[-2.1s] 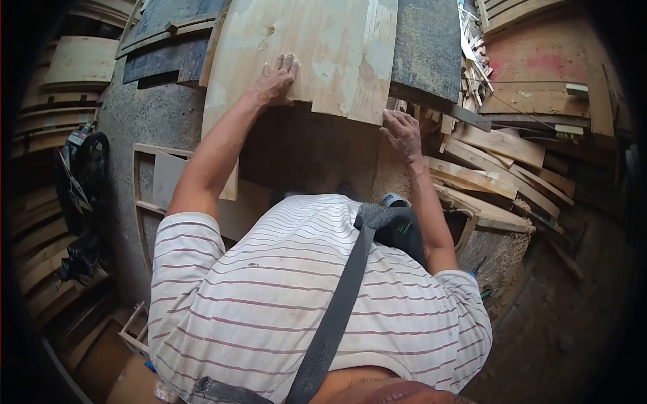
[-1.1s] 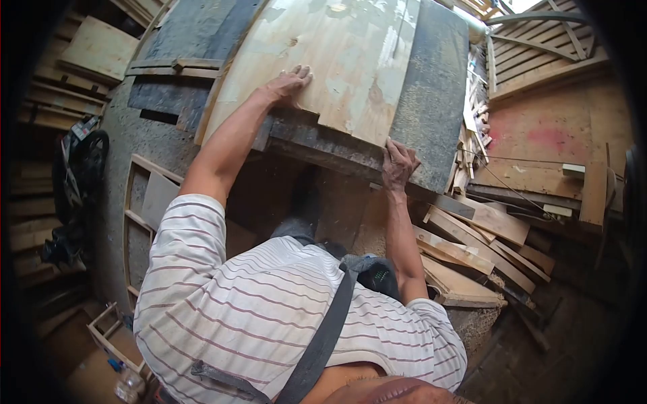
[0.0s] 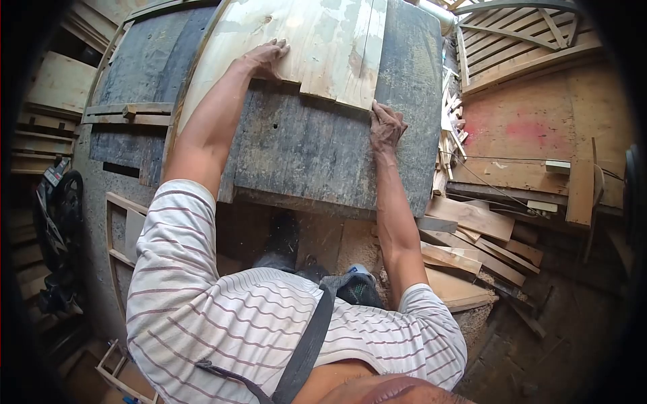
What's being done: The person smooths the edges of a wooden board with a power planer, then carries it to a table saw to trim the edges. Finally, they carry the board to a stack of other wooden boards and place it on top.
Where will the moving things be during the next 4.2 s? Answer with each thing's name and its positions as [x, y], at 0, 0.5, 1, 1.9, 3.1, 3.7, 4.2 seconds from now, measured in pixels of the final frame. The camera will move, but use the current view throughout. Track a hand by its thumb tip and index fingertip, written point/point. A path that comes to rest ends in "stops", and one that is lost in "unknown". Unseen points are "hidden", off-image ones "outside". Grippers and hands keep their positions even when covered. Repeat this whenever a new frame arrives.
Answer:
wide pale wooden board with filler patches: [298, 45] [300, 32] [299, 13] outside [101, 232] [51, 250] [92, 148]
narrow wooden offcut strip: [372, 53] [373, 42] [387, 19] outside [425, 256] stops
left hand: [275, 83]/[287, 44] [280, 61]/[294, 26] [285, 46]/[301, 18] outside unknown
right hand: [371, 112]/[375, 101] [375, 88]/[379, 78] [406, 67]/[404, 57] [534, 41]/[540, 51] [545, 321]/[542, 323] [540, 267]/[542, 264] [515, 217]/[520, 213]

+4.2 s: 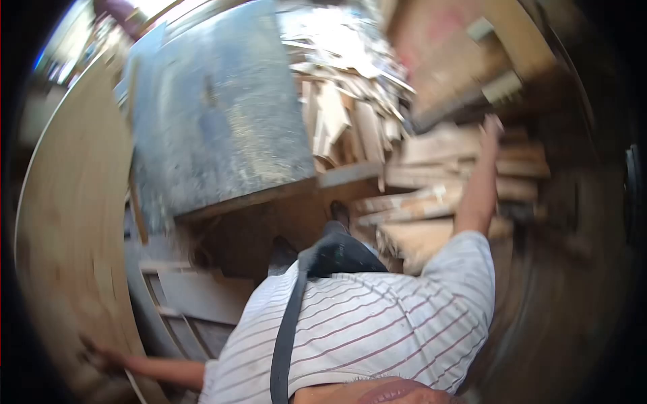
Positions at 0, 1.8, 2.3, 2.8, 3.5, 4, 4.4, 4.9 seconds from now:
wide pale wooden board with filler patches: [76, 222] hidden [64, 195] [50, 204] [26, 191] [55, 205] [69, 212] [78, 212]

